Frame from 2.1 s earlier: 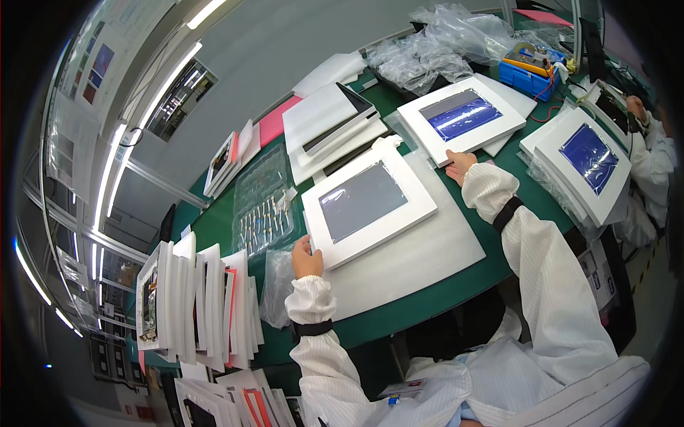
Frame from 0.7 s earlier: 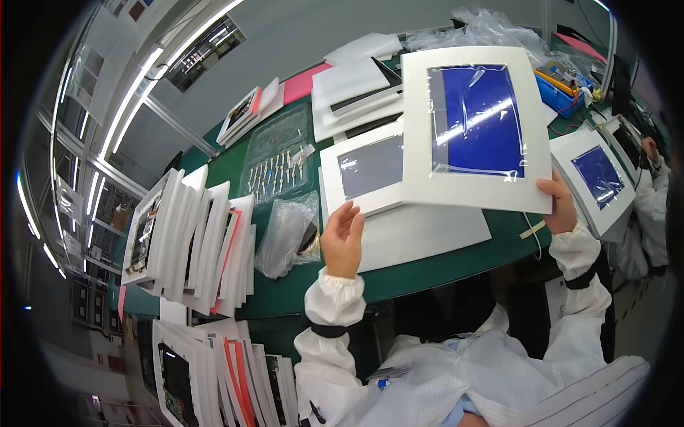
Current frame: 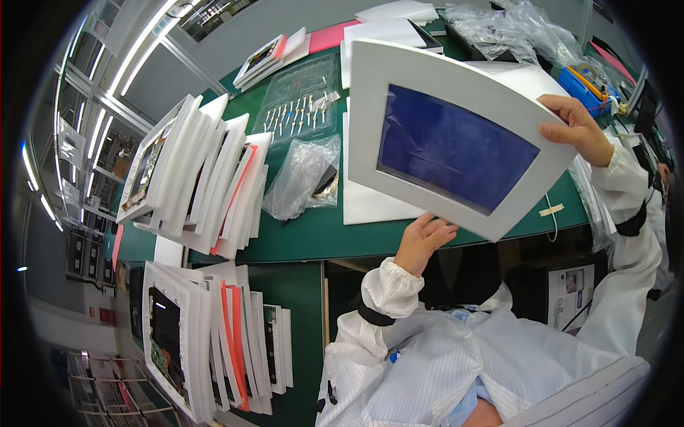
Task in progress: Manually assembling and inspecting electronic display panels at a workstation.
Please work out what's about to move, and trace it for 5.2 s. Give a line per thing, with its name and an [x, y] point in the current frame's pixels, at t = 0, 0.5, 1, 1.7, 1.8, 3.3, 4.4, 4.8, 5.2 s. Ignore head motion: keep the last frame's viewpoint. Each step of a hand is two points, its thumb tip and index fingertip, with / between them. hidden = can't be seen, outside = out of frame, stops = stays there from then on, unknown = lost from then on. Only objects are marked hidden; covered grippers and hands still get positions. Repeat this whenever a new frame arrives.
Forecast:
white display panel with blue screen: [456, 147] [433, 142] [430, 197] [441, 233] [441, 233] [446, 235] [443, 236] [452, 227] [437, 153]
small black cover plate: hidden hidden [446, 178] [455, 224] [455, 224] [462, 220] [341, 213] stops
left hand: [448, 226]/[445, 210] [393, 240]/[388, 225] [330, 237]/[363, 227] [379, 270]/[385, 268] [379, 270]/[385, 268] [384, 271]/[389, 276] [389, 270]/[383, 264] [381, 260]/[366, 237] [338, 218]/[327, 192]
right hand: [543, 130]/[528, 118] [505, 115]/[490, 94] [525, 204]/[517, 193] [495, 261]/[487, 241] [488, 244]/[483, 227] [461, 191]/[454, 185] [395, 214]/[382, 196] [530, 223]/[520, 198] [517, 142]/[510, 133]

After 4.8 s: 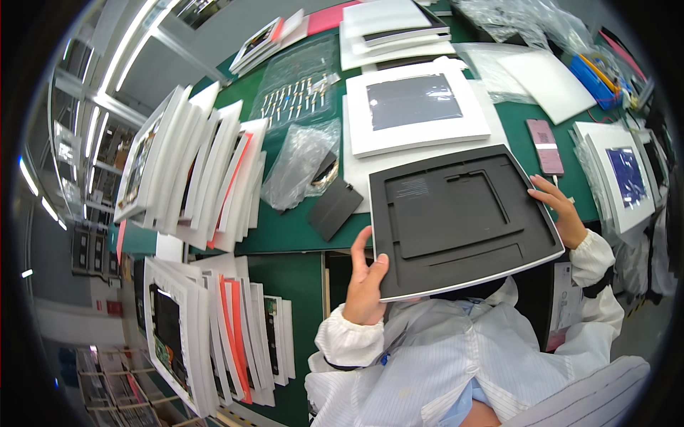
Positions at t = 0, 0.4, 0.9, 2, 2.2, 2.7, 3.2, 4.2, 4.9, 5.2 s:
white display panel with blue screen: [460, 221] [450, 140] [437, 103] [477, 153] [476, 152] [498, 171] [561, 199] [482, 143] [390, 107] [393, 93]
small black cover plate: [335, 208] [335, 208] [335, 208] [335, 208] [335, 208] [344, 201] [330, 191] hidden hidden hidden
large clear plastic bag: hidden hidden hidden hidden hidden hidden [578, 22] [578, 22] [554, 15] [569, 11]
left hand: [384, 256]/[368, 229] [339, 209]/[327, 182] [359, 155]/[357, 147] [360, 185]/[375, 181] [363, 186]/[377, 183] [369, 210]/[345, 179] [344, 206]/[318, 173] [378, 178]/[391, 171] [348, 185]/[340, 172] [361, 189]/[334, 163]
right hand: [540, 218]/[532, 192] [531, 133]/[523, 122] [522, 93]/[513, 88] [557, 146]/[540, 151] [558, 148]/[540, 141] [578, 183]/[567, 167] [609, 244]/[603, 225] [539, 141]/[524, 135] [569, 45]/[574, 46] unknown

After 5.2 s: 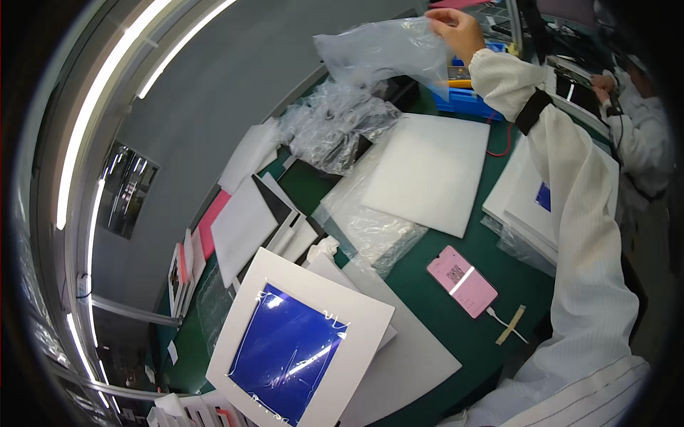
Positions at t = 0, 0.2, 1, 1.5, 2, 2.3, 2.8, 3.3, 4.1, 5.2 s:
white display panel with blue screen: [289, 348] [311, 344] [579, 257] [556, 158] [575, 212] stops
small black cover plate: hidden hidden [512, 365] [415, 384] [384, 401] [366, 410] [395, 381] [392, 384] [390, 419] outside
large clear plastic bag: [383, 53] [508, 106] [640, 198] [565, 279] stops
small clear plastic bag: [274, 410] [274, 410] [274, 410] [274, 410] [274, 410] [274, 410] [278, 410] [323, 424] [320, 424] outside
left hand: outside outside [470, 331]/[490, 308] [408, 387]/[394, 365] [381, 411]/[374, 401] [358, 422]/[348, 415] outside [362, 425]/[340, 424] outside outside
right hand: [435, 23]/[430, 14] [572, 66]/[560, 53] [624, 206]/[606, 198] [603, 158]/[592, 164] [488, 329]/[460, 342] [394, 391]/[381, 390] [426, 369]/[413, 365] [423, 370]/[409, 367] [405, 399]/[396, 394] [405, 411]/[399, 409]

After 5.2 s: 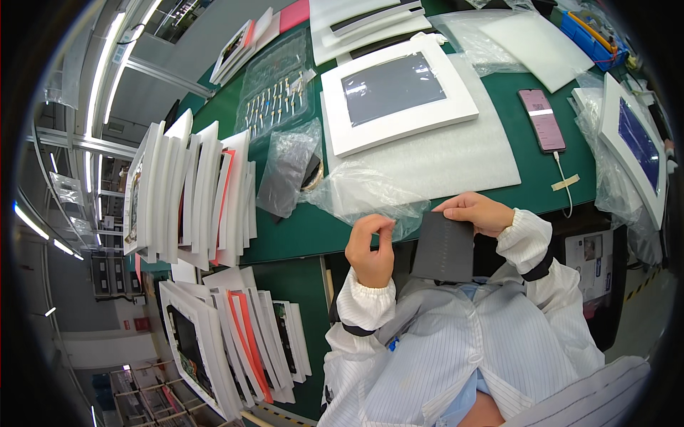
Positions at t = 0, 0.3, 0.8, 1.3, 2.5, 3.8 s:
small black cover plate: [445, 247] [437, 256] [424, 235] [420, 223] [397, 210] [394, 168]
small clear plastic bag: [363, 197] [366, 198] [361, 201] [360, 198] [357, 186] [391, 145]
left hand: [390, 221]/[387, 221] [396, 227]/[390, 225] [391, 233]/[384, 231] [385, 233]/[377, 232] [376, 225]/[380, 218] [291, 163]/[301, 142]
right hand: [445, 211]/[432, 214] [435, 220]/[421, 221] [433, 207]/[414, 198] [438, 190]/[425, 185] [435, 185]/[436, 192] [415, 137]/[415, 138]

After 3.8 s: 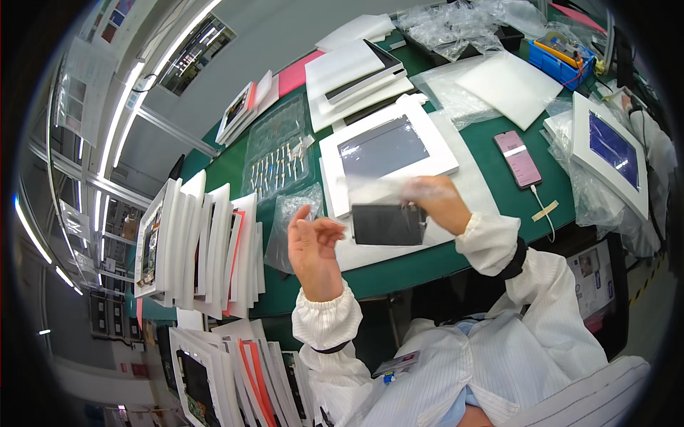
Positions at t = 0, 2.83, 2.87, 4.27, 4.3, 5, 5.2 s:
white display panel with gray screen: [384, 152] [384, 152] [384, 152] [408, 119] [418, 110] [491, 89] [488, 84]
left hand: [300, 224]/[307, 206] [327, 195]/[318, 191] [328, 197]/[320, 194] [341, 155]/[349, 156] [354, 146]/[361, 148] [461, 115]/[455, 113] [446, 123]/[435, 120]

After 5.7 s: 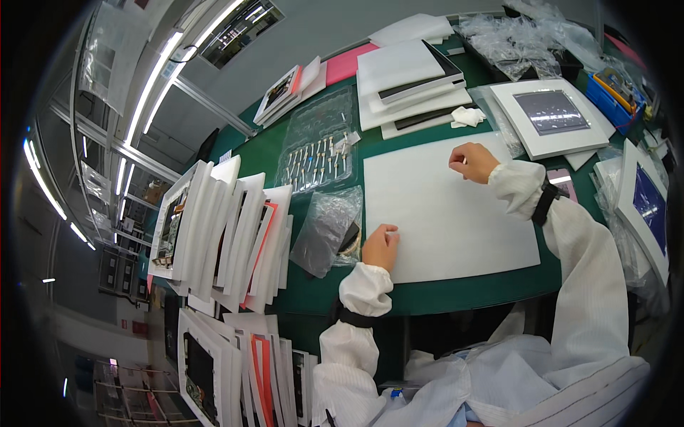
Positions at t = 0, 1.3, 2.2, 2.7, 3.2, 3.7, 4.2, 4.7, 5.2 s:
white foam sheet: [399, 66] [401, 127] [123, 342] [118, 293] [182, 277] [186, 264] hidden hidden hidden
display housing with black back: [423, 81] [423, 81] [423, 81] [423, 81] [423, 81] [423, 81] [423, 81] [400, 62] [406, 64]
left hand: [396, 236]/[393, 228] [365, 209]/[372, 196] [142, 335]/[134, 339] [126, 332]/[124, 333] [172, 306]/[170, 307] [171, 296]/[167, 298] [147, 321]/[144, 320] [113, 303]/[109, 300] [157, 285]/[154, 283]
right hand: [454, 168]/[455, 164] [419, 207]/[413, 207] [393, 209]/[372, 182] [378, 183]/[365, 158] [385, 175]/[376, 147] [391, 186]/[386, 165] [445, 108]/[452, 114] [445, 85]/[444, 101] [440, 85]/[442, 99]

